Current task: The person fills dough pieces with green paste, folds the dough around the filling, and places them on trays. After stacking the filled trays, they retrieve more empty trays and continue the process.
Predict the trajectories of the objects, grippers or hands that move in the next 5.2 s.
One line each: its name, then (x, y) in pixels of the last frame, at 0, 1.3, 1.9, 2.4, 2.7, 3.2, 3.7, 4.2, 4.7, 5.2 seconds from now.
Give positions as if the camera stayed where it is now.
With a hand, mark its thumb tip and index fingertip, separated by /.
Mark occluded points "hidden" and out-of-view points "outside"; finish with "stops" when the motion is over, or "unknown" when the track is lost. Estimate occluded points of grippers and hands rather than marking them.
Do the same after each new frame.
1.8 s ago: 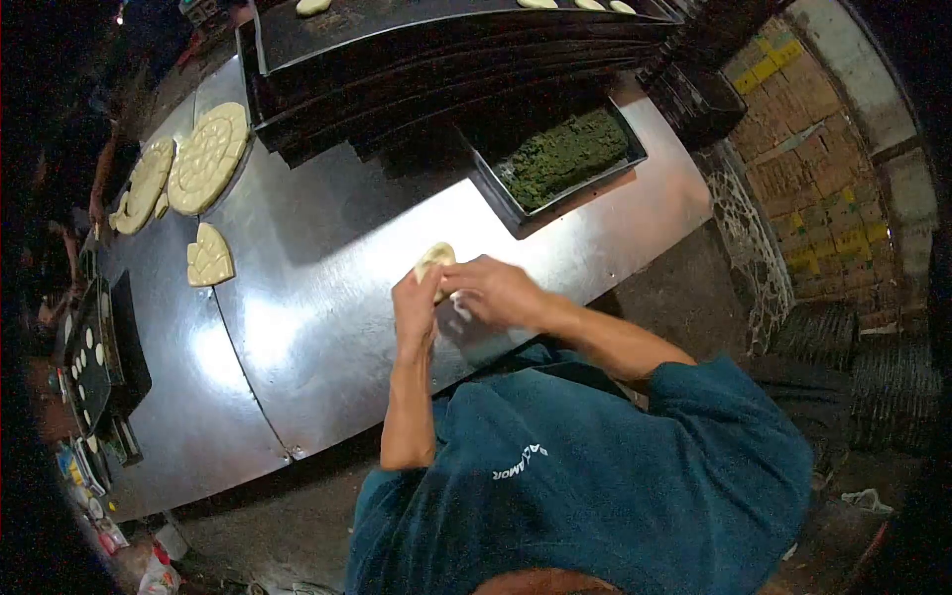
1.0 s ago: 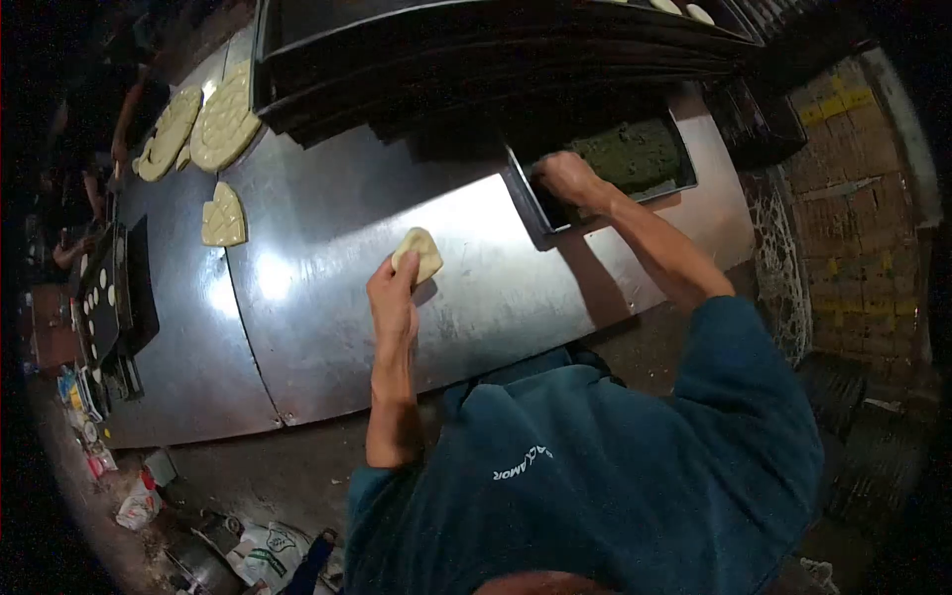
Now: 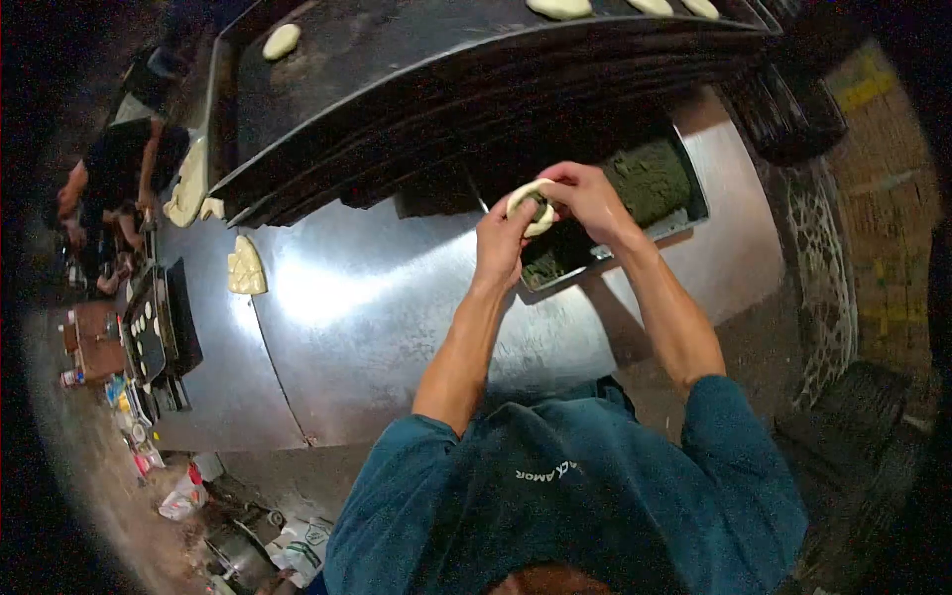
small pale dough piece: (531, 207) (364, 380) (467, 398) (483, 399) (491, 399) (419, 36) (428, 32) stops
wedge of scored dough: (245, 268) (245, 268) (245, 268) (245, 268) (245, 268) (245, 268) (245, 268) (255, 267) (251, 341) (368, 347)
left hand: (531, 201)/(535, 189) (352, 357)/(391, 355) (327, 403)/(337, 391) (336, 403)/(347, 393) (351, 373)/(362, 363) (402, 360)/(412, 349) (262, 347)/(261, 341) (232, 257)/(231, 257) (231, 338)/(231, 326) (356, 375)/(350, 371)
right hand: (541, 189)/(538, 185) (383, 403)/(363, 398) (451, 381)/(445, 357) (447, 365)/(444, 330) (490, 396)/(494, 377) (428, 34)/(431, 21) (341, 343)/(324, 303) (241, 262)/(240, 246) (249, 328)/(240, 313) (410, 375)/(402, 358)

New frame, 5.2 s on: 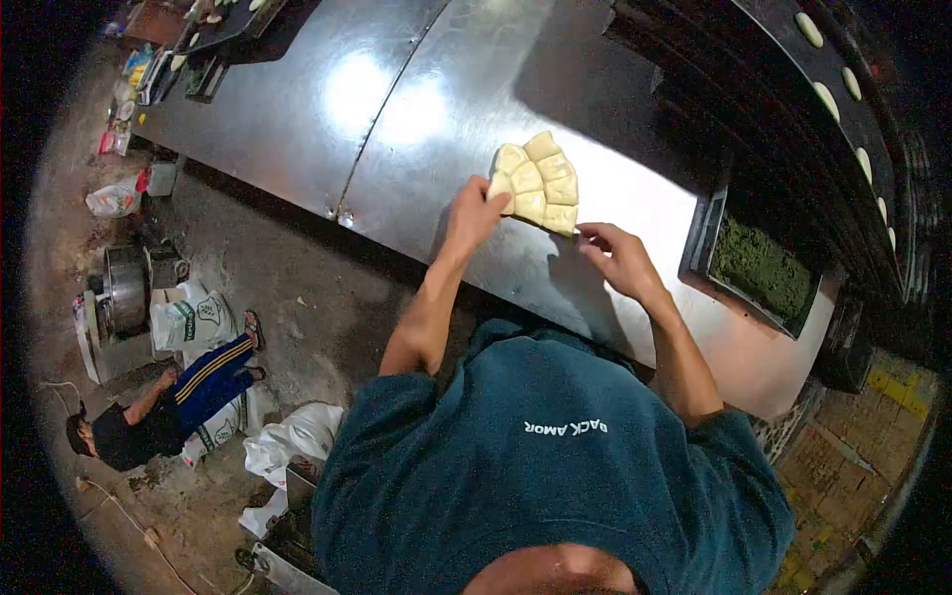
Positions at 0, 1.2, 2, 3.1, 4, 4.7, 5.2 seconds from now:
wedge of scored dough: (537, 184) (551, 184) (556, 185) (548, 184) stops
small pale dough piece: hidden hidden hidden (756, 229) (649, 215) (616, 322) (666, 273)
left hand: (500, 196)/(487, 187) (581, 214)/(582, 214) (595, 208)/(595, 203) (762, 240)/(765, 222) (644, 165)/(670, 203) (560, 213)/(560, 202) (511, 172)/(502, 159)
right hand: (586, 246)/(584, 226) (667, 258)/(673, 241) (739, 230)/(737, 227) (777, 251)/(780, 244) (667, 235)/(679, 219) (617, 336)/(616, 325) (608, 272)/(632, 249)

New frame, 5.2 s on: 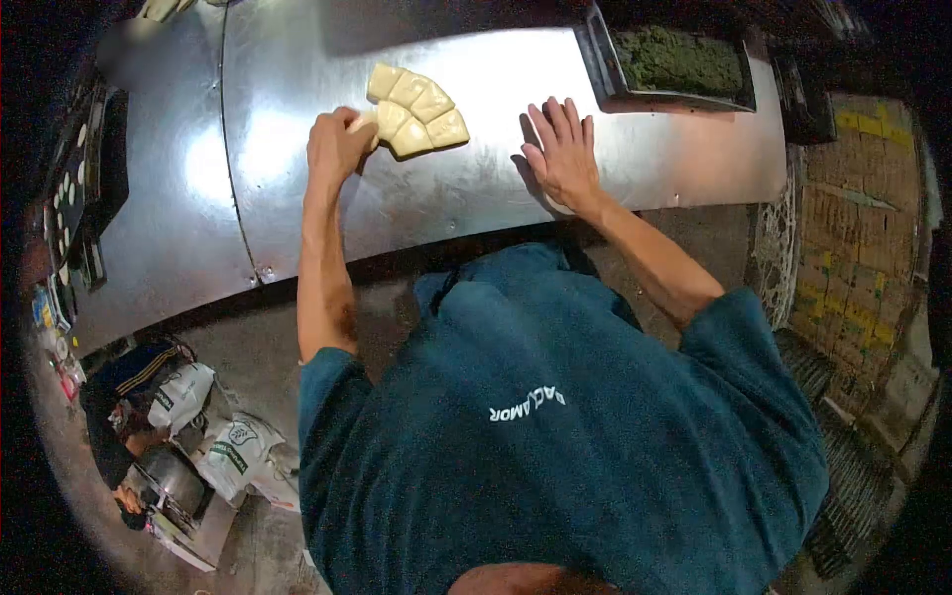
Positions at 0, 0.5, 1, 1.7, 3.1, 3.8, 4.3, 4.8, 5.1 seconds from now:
small pale dough piece: (581, 114) outside hidden hidden hidden hidden hidden hidden hidden
small pale dough piece: (363, 128) (325, 208) (416, 172) hidden (412, 167) (573, 44) (671, 32) (700, 32) (709, 28)
left hand: (368, 124)/(353, 120) (322, 203)/(313, 203) (400, 169)/(391, 157) (557, 47)/(552, 69) (413, 165)/(409, 156) (569, 36)/(572, 43) (666, 22)/(667, 23) (691, 45)/(688, 27) (700, 4)/(700, 10)
right hand: (526, 150)/(534, 113) (640, 3)/outside unknown

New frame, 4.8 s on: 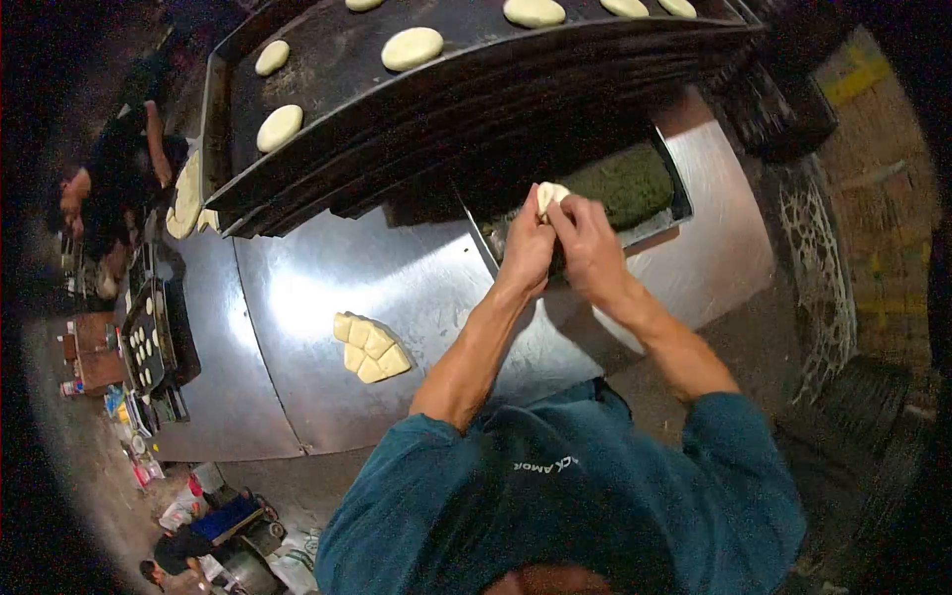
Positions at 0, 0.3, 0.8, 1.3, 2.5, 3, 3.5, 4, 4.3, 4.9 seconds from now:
small pale dough piece: (550, 199) (493, 248) (393, 317) hidden (509, 400) (314, 34) (325, 40) (336, 46) stops
small pale dough piece: hidden hidden hidden hidden (441, 265) (430, 305) (313, 373) (387, 369) (357, 395) (468, 247)
left hand: (553, 215)/(551, 188) (468, 233)/(489, 221) (344, 310)/(393, 305) (425, 376)/(448, 375) (465, 250)/(454, 242) (445, 295)/(438, 279) (341, 313)/(355, 309) (411, 343)/(423, 329) (377, 380)/(378, 371) (464, 222)/(482, 216)
right hand: (565, 230)/(557, 207) (514, 251)/(506, 229) (393, 333)/(392, 322) (445, 408)/(430, 400) (508, 400)/(510, 361) (321, 43)/(320, 28) (359, 343)/(361, 318) (430, 378)/(423, 364) (503, 194)/(507, 193) (496, 228)/(486, 210)

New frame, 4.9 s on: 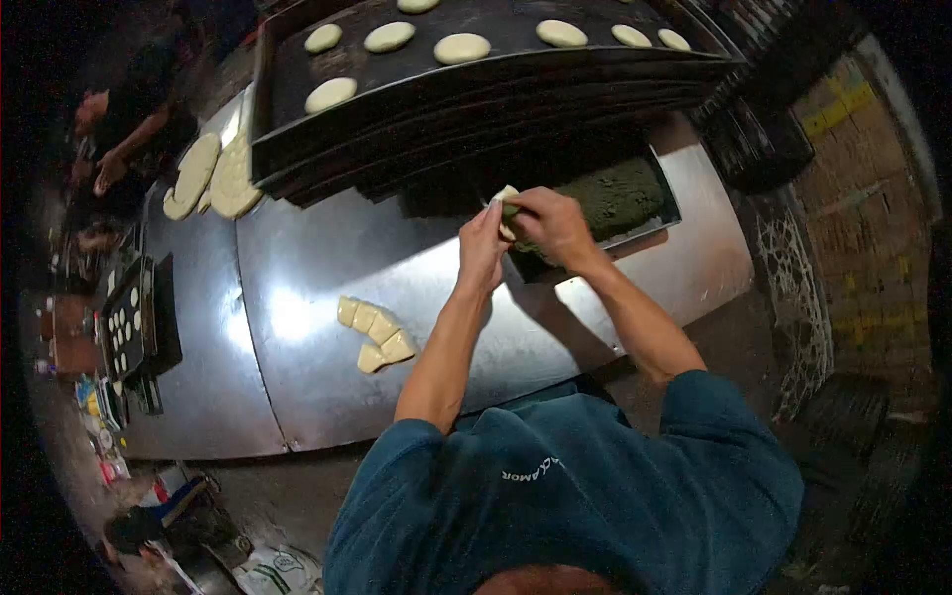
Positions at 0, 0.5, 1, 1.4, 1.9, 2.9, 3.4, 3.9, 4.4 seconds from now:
small pale dough piece: (506, 213) (559, 189) (581, 162) (540, 171) (444, 241) (433, 401) (490, 373) outside outside
left hand: (490, 205)/(504, 203) (540, 185)/(548, 184) (563, 192)/(563, 172) (506, 164)/(530, 175) (420, 208)/(461, 217) (325, 402)/(335, 393) (361, 387)/(370, 376) (395, 364)/(401, 355) (443, 346)/(448, 339)
right hand: (521, 209)/(513, 193) (564, 189)/(555, 178) (581, 186)/(578, 174) (533, 185)/(535, 162) (471, 249)/(469, 236) (399, 352)/(394, 314) (493, 370)/(492, 350) outside (599, 142)/(593, 123)

